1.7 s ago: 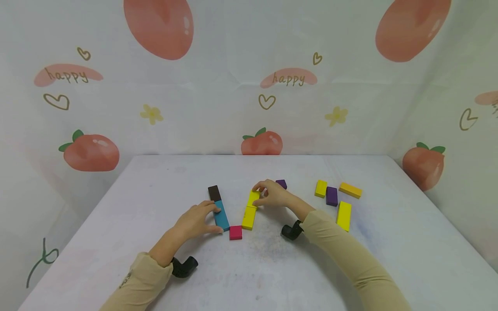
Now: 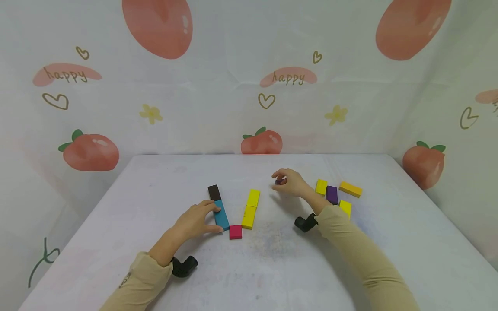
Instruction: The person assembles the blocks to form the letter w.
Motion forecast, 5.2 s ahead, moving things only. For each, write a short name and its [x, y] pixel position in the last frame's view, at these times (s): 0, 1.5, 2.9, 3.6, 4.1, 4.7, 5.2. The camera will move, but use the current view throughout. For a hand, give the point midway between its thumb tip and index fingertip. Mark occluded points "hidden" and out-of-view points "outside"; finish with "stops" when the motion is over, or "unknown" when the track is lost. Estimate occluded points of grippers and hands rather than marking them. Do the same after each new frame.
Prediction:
small purple square block: [281, 182] [281, 184] [269, 188] [265, 188] stops

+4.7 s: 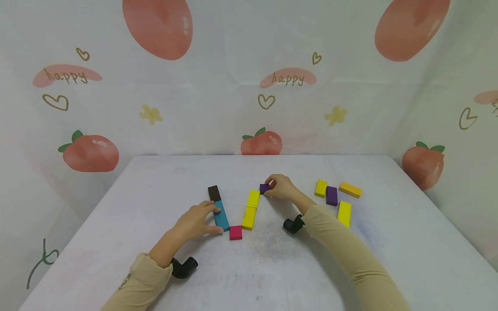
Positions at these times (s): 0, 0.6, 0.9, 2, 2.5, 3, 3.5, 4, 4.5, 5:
short yellow block: [321, 188] [321, 188] [321, 188] [320, 187] [320, 188] [319, 187] [309, 188] [303, 190] [296, 193] [289, 197]
right hand: [263, 190] [268, 187] [283, 184] [318, 185] [318, 188] [317, 188] [306, 188] [301, 190] [293, 193] [286, 198]

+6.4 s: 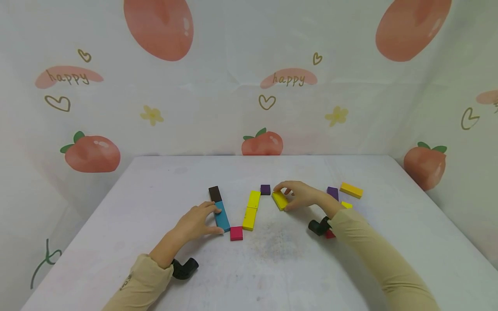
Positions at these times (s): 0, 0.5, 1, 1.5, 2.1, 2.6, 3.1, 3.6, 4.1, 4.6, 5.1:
right hand: [276, 201] [276, 201] [276, 201] [275, 201] [275, 201] [282, 196] [313, 189] [325, 194] stops

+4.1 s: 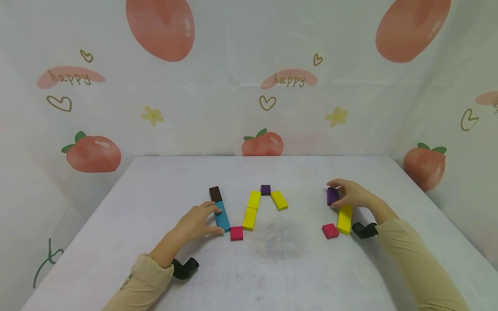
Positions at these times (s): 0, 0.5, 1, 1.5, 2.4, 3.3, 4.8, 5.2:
purple rectangular block: [332, 196] [332, 196] [328, 196] [321, 196] [308, 203] [298, 211] [292, 217] [290, 217]
right hand: [327, 196] [328, 196] [325, 195] [317, 196] [305, 204] [295, 213] [288, 220] [286, 220]

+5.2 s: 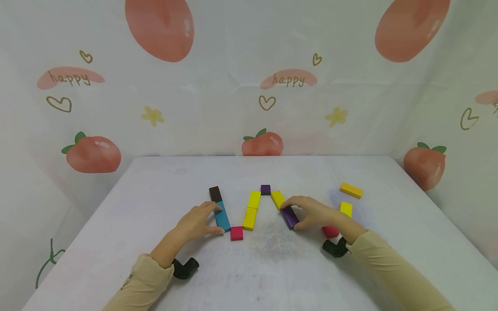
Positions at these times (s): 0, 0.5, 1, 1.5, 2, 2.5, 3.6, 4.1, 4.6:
red square block: [330, 232] [330, 232] [330, 232] [330, 232] [330, 232] [330, 232] [327, 230] [317, 227] [311, 227]
right hand: [286, 220] [285, 220] [290, 215] [291, 218] [302, 217] [322, 227] [323, 235] [314, 231] [306, 231]

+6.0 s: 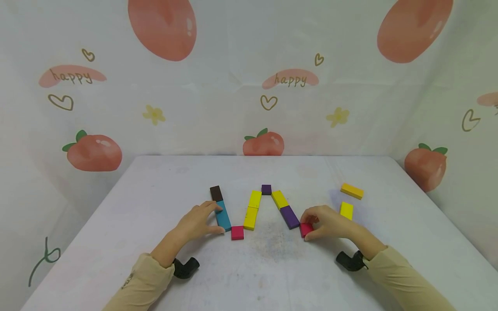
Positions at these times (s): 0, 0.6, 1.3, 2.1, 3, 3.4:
long yellow block: [346, 211] [346, 211] [346, 211] [346, 211] [342, 217] [335, 214]
right hand: [302, 235] [304, 234] [313, 223] [337, 213] [334, 217] [327, 215]

